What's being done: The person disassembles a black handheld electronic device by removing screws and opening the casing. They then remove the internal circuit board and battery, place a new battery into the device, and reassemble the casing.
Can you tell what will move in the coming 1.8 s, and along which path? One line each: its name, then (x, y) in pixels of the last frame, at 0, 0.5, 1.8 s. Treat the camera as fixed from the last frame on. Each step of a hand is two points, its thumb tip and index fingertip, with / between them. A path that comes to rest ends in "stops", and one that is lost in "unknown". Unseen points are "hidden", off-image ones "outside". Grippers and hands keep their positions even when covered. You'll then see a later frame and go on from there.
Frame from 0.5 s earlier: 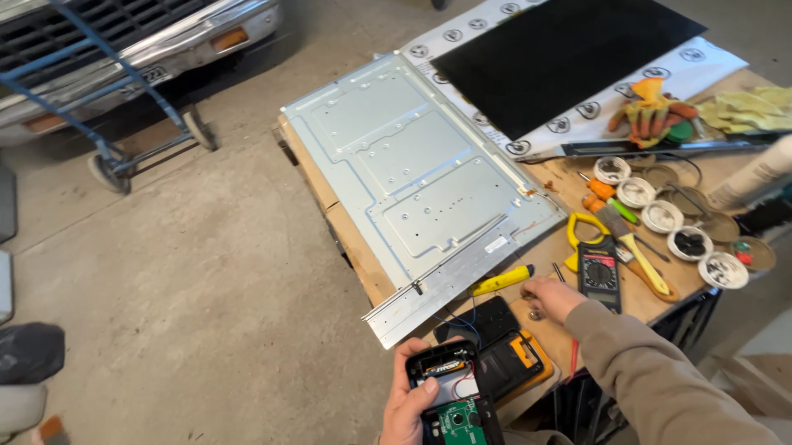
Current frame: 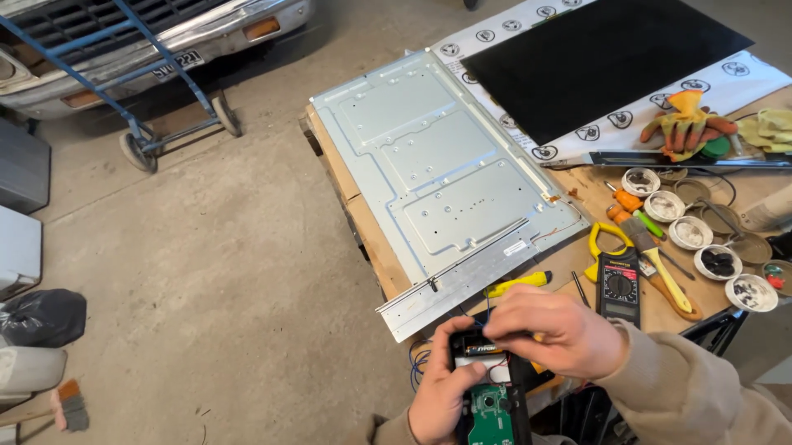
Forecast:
black handheld device with green circuit board: (489, 391) (491, 396) (500, 405)
left hand: (481, 367)/(472, 323) (479, 361)/(481, 328) (478, 366)/(473, 355)
right hand: (505, 338)/(495, 324) (497, 367)/(469, 351) (522, 370)/(510, 345)

